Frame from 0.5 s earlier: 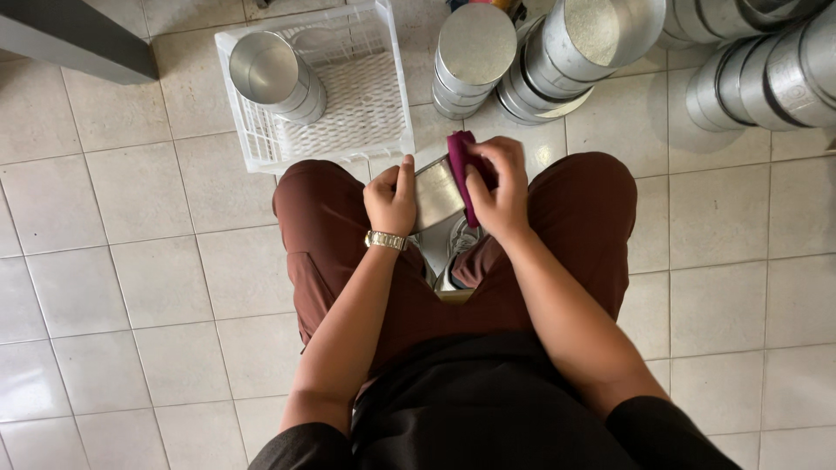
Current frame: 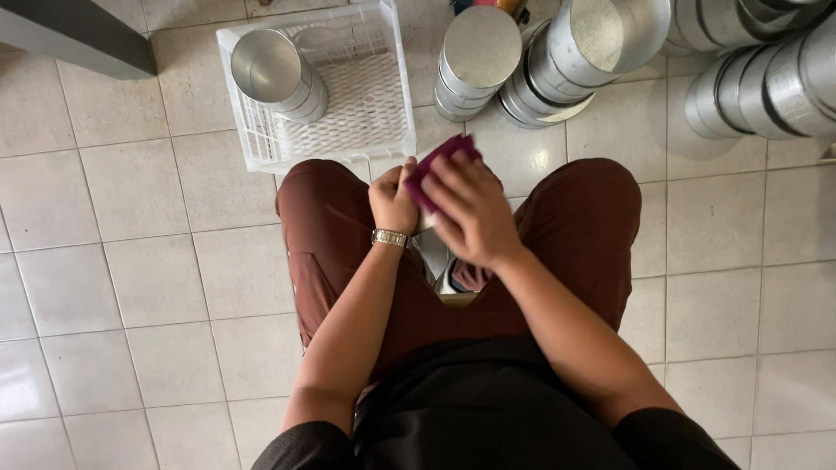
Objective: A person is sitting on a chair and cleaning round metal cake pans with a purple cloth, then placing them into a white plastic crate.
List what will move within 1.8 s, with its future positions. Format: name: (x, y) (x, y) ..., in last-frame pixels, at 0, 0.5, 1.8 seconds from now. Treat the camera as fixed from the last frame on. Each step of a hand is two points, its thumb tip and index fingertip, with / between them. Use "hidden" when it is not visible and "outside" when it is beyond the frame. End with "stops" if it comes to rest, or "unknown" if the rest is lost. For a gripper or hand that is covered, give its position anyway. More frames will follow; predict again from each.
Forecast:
round metal cake pan: (434, 202) (444, 168) (423, 147)
purple cloth: (439, 167) (479, 211) (513, 148)
left hand: (411, 169)/(413, 204) (394, 151)/(410, 156) (384, 152)/(411, 153)
right hand: (431, 223)/(424, 190) (496, 177)/(471, 172) (563, 144)/(535, 129)

